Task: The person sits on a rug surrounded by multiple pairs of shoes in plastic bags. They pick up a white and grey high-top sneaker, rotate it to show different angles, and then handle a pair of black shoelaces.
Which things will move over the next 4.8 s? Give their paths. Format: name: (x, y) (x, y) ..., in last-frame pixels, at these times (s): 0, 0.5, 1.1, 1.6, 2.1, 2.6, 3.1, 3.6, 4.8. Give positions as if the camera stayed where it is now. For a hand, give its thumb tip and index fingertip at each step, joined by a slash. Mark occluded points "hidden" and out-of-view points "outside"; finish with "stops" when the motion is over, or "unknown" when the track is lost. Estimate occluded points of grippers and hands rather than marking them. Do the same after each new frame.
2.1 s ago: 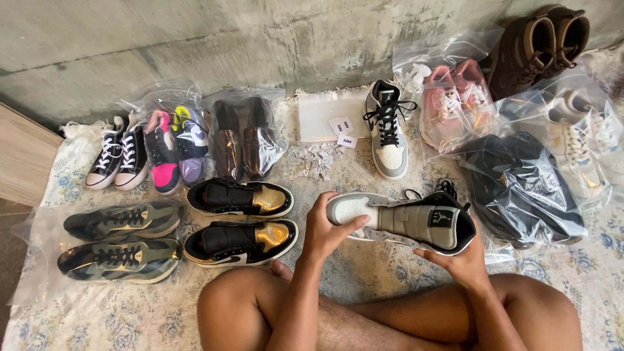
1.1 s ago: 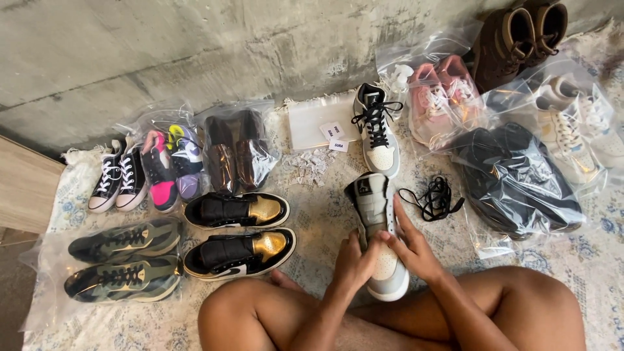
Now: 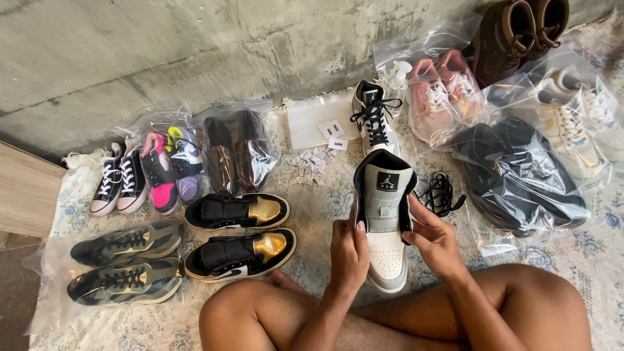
white and grey high-top sneaker: (384, 222) (382, 227) (386, 228) (380, 240) (378, 241) (375, 241) (371, 241) (375, 248) (377, 232)
left hand: (360, 227)/(351, 203) (369, 220)/(359, 211) (372, 224)/(363, 211) (369, 236)/(361, 216) (365, 235)/(358, 217) (361, 233)/(351, 189) (366, 234)/(370, 213) (368, 220)/(362, 213) (349, 268)/(360, 264)
right hand: (407, 235)/(411, 198) (401, 228)/(406, 205) (408, 233)/(417, 202) (393, 235)/(405, 212) (392, 239)/(403, 219) (396, 242)/(410, 197) (386, 227)/(383, 227) (398, 225)/(394, 214) (411, 273)/(398, 271)

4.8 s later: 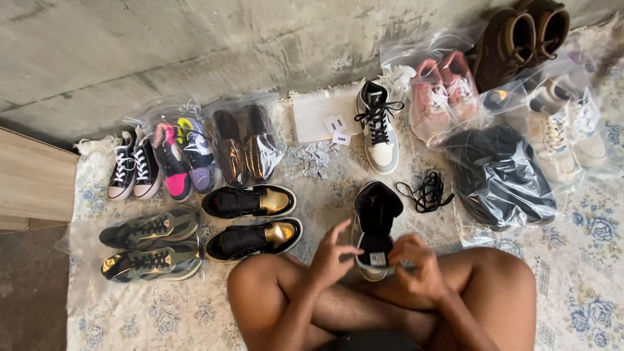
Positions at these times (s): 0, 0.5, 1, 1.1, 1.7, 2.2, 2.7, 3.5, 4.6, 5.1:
white and grey high-top sneaker: (374, 230) (376, 235) (376, 231) (375, 230) (374, 230) (373, 230) (373, 231) (367, 226) (388, 222) (371, 227)
left hand: (351, 258)/(360, 255) (364, 253)/(363, 252) (363, 244)/(358, 244) (364, 234)/(357, 229) (359, 233)/(357, 203) (360, 237)/(354, 214) (384, 228)/(355, 196) (362, 227)/(359, 223) (396, 247)/(384, 213) (344, 186)/(350, 199)
right hand: (400, 265)/(390, 263) (388, 250)/(398, 251) (388, 246)/(402, 236) (386, 238)/(395, 228) (381, 229)/(389, 210) (396, 213)/(401, 216) (380, 209)/(385, 212) (389, 233)/(393, 211) (372, 245)/(404, 217) (363, 263)/(396, 219)

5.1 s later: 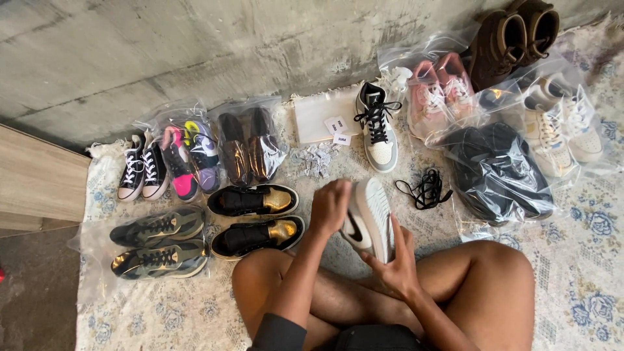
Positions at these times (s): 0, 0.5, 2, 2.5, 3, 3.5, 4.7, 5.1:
white and grey high-top sneaker: (371, 220) (369, 226) (360, 217) (362, 210) (366, 206) (359, 212) stops
black shoelace: (426, 189) (426, 189) (426, 189) (426, 189) (429, 182) (408, 210) (368, 226) (369, 237)
left hand: (344, 181)/(350, 195) (350, 258)/(336, 203) (338, 188)/(338, 177) (357, 211)/(339, 187) (363, 215)/(342, 190) (362, 233)/(349, 208) (315, 208)/(324, 219) (368, 220)/(365, 238)
right hand: (364, 256)/(395, 213) (377, 249)/(361, 220) (381, 224)/(360, 236) (383, 241)/(383, 235) (419, 210)/(419, 193) (408, 220)/(410, 212) (410, 221)/(403, 218) (360, 242)/(354, 223)

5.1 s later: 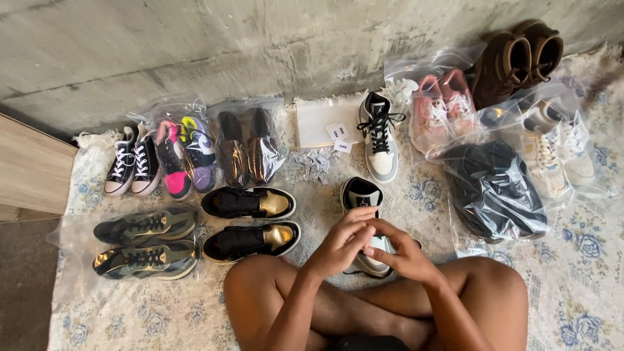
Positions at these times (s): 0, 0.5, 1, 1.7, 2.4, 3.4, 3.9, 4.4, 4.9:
black shoelace: (380, 249) (371, 237) (351, 232) (358, 243) (338, 233) (366, 244) (356, 224) (359, 217) (379, 237)
left hand: (373, 230)/(368, 248) (356, 228)/(347, 247) (247, 230)/(248, 249) (356, 251)/(357, 223) (275, 231)/(279, 239) (361, 238)/(361, 227) (287, 212)/(284, 201) (232, 204)/(226, 194) (377, 235)/(374, 225)
right hand: (362, 251)/(357, 232) (390, 232)/(386, 242) (429, 234)/(427, 242) (374, 244)/(369, 245) (397, 238)/(394, 246) (380, 245)/(379, 255) (433, 232)/(425, 239) (455, 222)/(446, 224) (369, 247)/(373, 231)

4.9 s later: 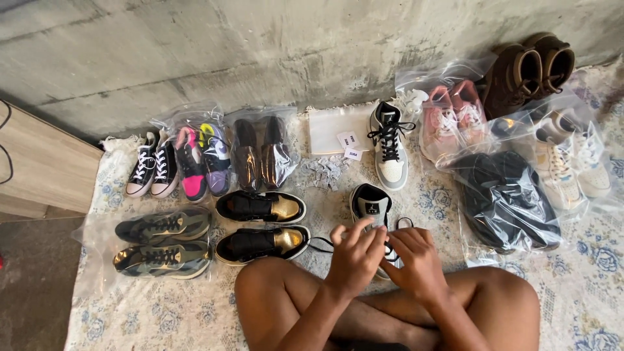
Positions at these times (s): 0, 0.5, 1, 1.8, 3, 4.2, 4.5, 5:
black shoelace: (388, 242) (385, 236) (386, 219) (407, 237) (404, 218) (399, 225) stops
left hand: (387, 240)/(384, 231) (354, 225)/(354, 213) (262, 202)/(257, 193) (385, 247)/(386, 241) (290, 210)/(291, 203) (322, 210)/(320, 203) (321, 215)/(316, 208) (312, 223)/(307, 215)
right hand: (378, 252)/(382, 236) (410, 239)/(404, 232) (471, 216)/(465, 221) (386, 263)/(383, 248) (500, 214)/(496, 215) (452, 225)/(446, 226) (456, 228)/(452, 220) (465, 222)/(459, 218)

